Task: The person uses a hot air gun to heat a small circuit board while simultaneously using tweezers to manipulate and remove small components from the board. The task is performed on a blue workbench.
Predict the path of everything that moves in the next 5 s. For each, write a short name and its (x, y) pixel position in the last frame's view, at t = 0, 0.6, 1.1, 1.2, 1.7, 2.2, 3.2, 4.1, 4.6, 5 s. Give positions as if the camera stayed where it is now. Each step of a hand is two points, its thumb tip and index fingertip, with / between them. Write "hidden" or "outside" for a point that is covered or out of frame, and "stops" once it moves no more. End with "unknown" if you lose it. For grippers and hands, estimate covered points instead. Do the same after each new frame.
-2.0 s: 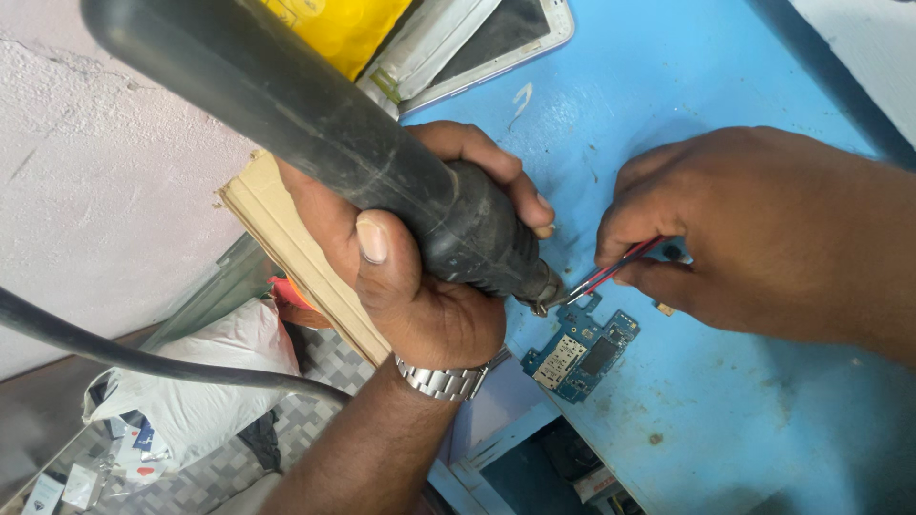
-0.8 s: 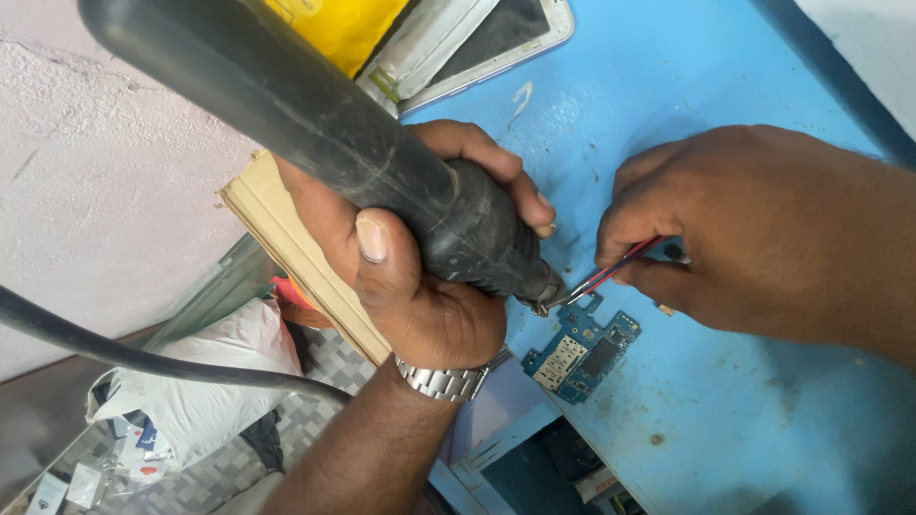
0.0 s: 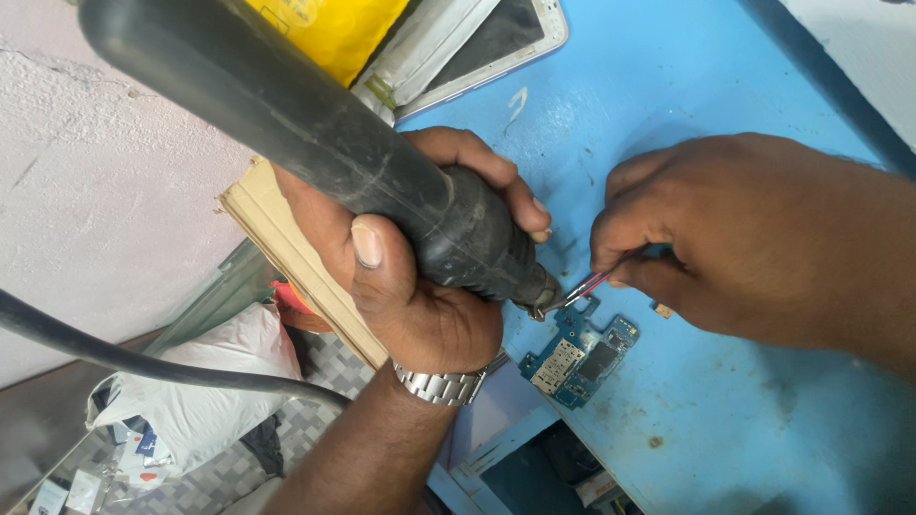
small blue circuit board: (577, 356) (569, 359) (565, 359) (565, 359) (565, 359) (551, 354) (559, 356) stops
right hand: (620, 292)/(615, 291) (622, 294)/(628, 292) (615, 299)/(623, 295) (620, 299)/(629, 296) (626, 295)/(637, 297) (631, 291)/(635, 290) (639, 300)/(646, 294) (627, 297)/(635, 288) (629, 294)/(629, 292) (626, 291)/(627, 293)

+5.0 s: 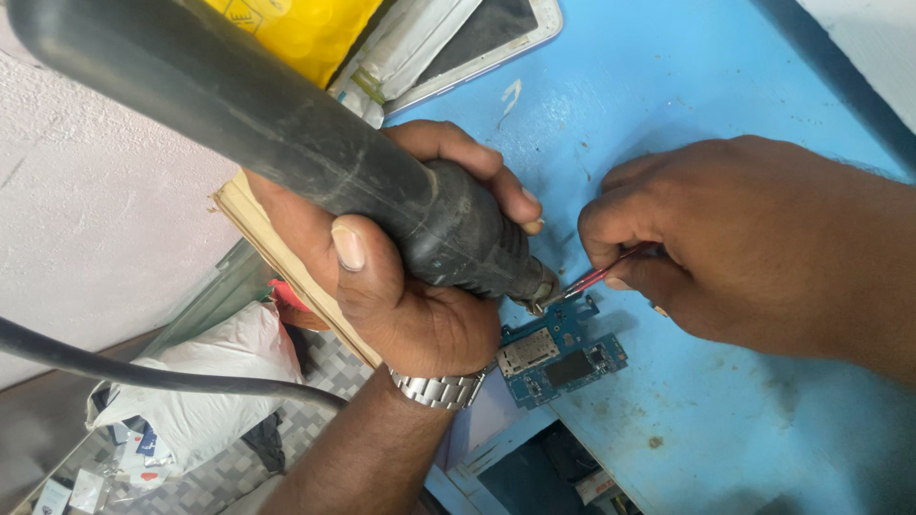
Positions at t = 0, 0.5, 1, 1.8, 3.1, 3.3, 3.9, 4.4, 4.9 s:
right hand: (623, 286)/(624, 288) (626, 292)/(632, 290) (619, 291)/(626, 288) (627, 289)/(639, 290) (634, 295)/(639, 292) (621, 296)/(629, 294) (628, 290)/(636, 292) (638, 295)/(644, 291) (633, 301)/(641, 299)

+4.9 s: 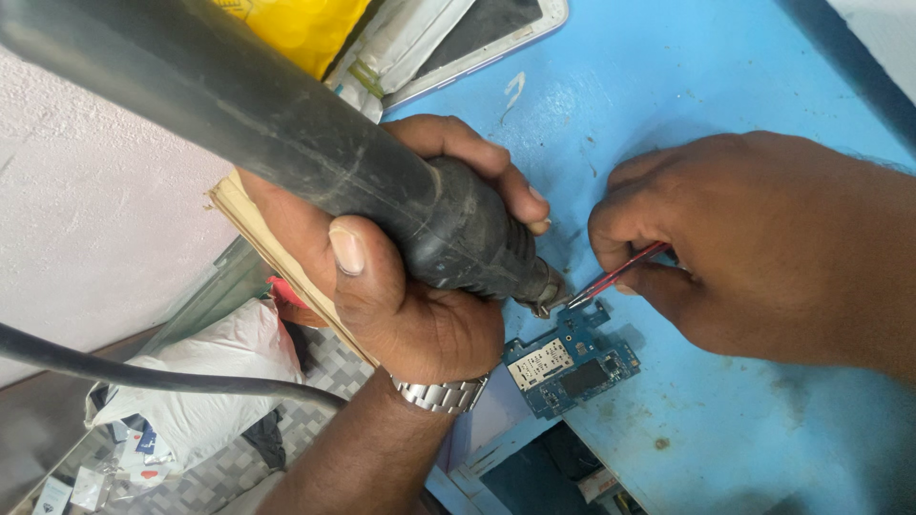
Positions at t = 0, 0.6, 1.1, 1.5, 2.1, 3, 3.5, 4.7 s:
right hand: (638, 299)/(646, 297) (630, 297)/(629, 285) (636, 290)/(639, 289) (640, 284)/(637, 287) (634, 284)/(635, 291) stops

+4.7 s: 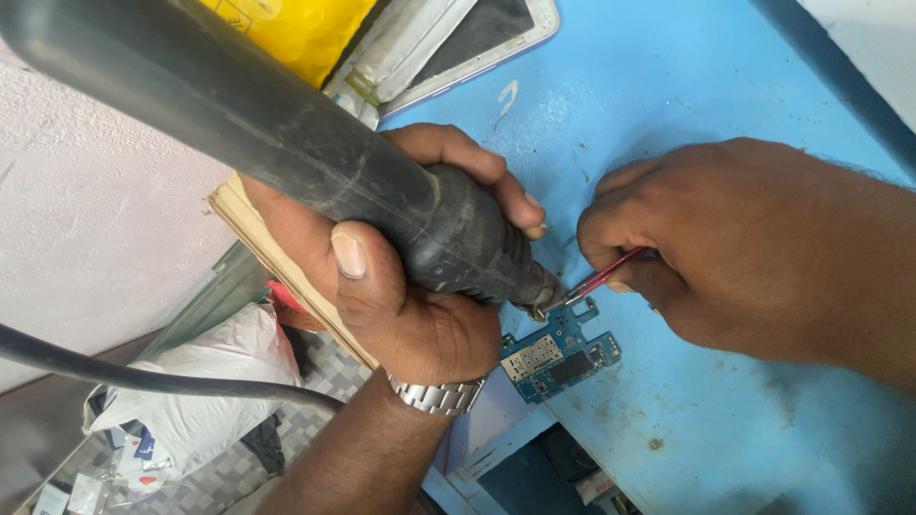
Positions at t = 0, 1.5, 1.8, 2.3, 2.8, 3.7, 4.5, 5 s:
left hand: (345, 234)/(315, 123) (351, 231)/(321, 121) (349, 234)/(324, 121) (346, 236)/(314, 125) (348, 241)/(283, 127) (344, 244)/(291, 129) (344, 242)/(310, 126) (346, 239)/(311, 120)

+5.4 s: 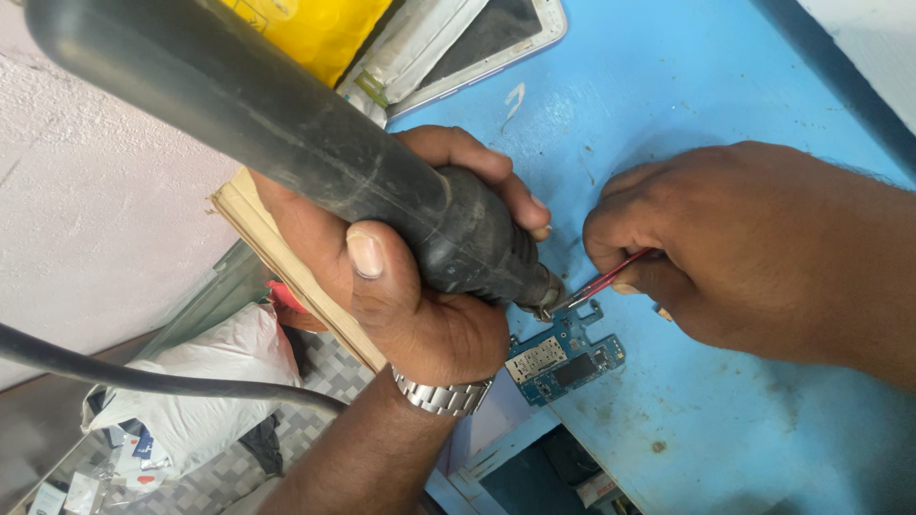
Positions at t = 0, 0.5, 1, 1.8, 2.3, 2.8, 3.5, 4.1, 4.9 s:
black hot air gun: (332, 159) (328, 159) (335, 158) (333, 158) (333, 158) (333, 161) (332, 157) (332, 161) (318, 267)
red tweezers: (605, 279) (604, 278) (608, 279) (607, 279) (608, 279) (609, 280) (608, 283) (607, 280) (622, 266)
small blue circuit board: (564, 356) (564, 356) (564, 356) (564, 356) (564, 356) (564, 356) (564, 356) (562, 354) (562, 306)
left hand: (358, 239)/(326, 120) (357, 242)/(324, 121) (364, 236)/(331, 124) (363, 241)/(328, 121) (360, 239)/(326, 120) (358, 234)/(325, 119) (367, 235)/(328, 124) (359, 236)/(315, 127) (351, 318)/(226, 248)
right hand: (634, 288)/(631, 291) (632, 289)/(629, 288) (634, 290)/(636, 292) (635, 285)/(636, 291) (630, 285)/(638, 295) (628, 284)/(635, 294) (635, 284)/(637, 299) (640, 280)/(644, 292) (664, 281)/(675, 289)

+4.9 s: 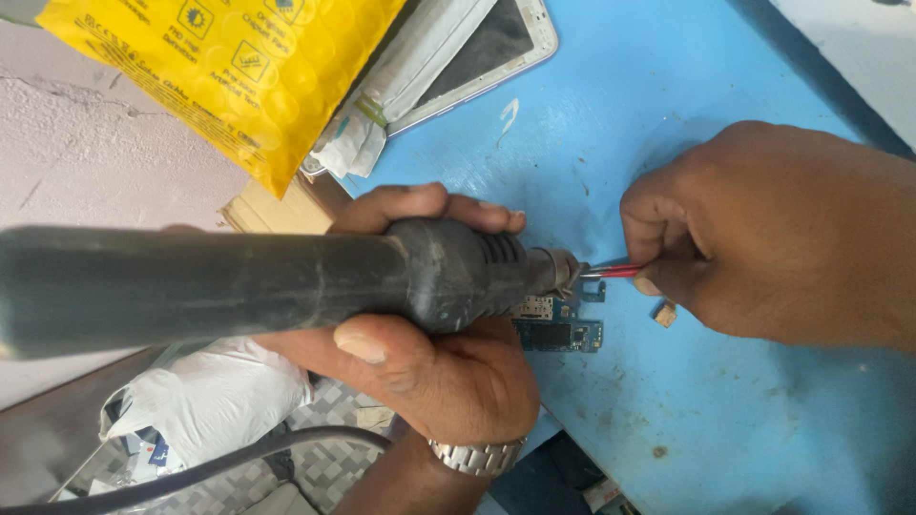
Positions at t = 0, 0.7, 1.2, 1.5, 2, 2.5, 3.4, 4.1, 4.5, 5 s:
black hot air gun: (308, 283) (318, 310) (305, 310) (308, 313) (315, 295) (293, 299) (294, 298) (300, 287) stops
left hand: (339, 339)/(215, 262) (343, 353)/(231, 286) (310, 346)/(206, 290) (338, 342)/(188, 294) (354, 329)/(222, 275) (311, 329)/(202, 276) (287, 337)/(206, 278) (318, 332)/(212, 264) stops

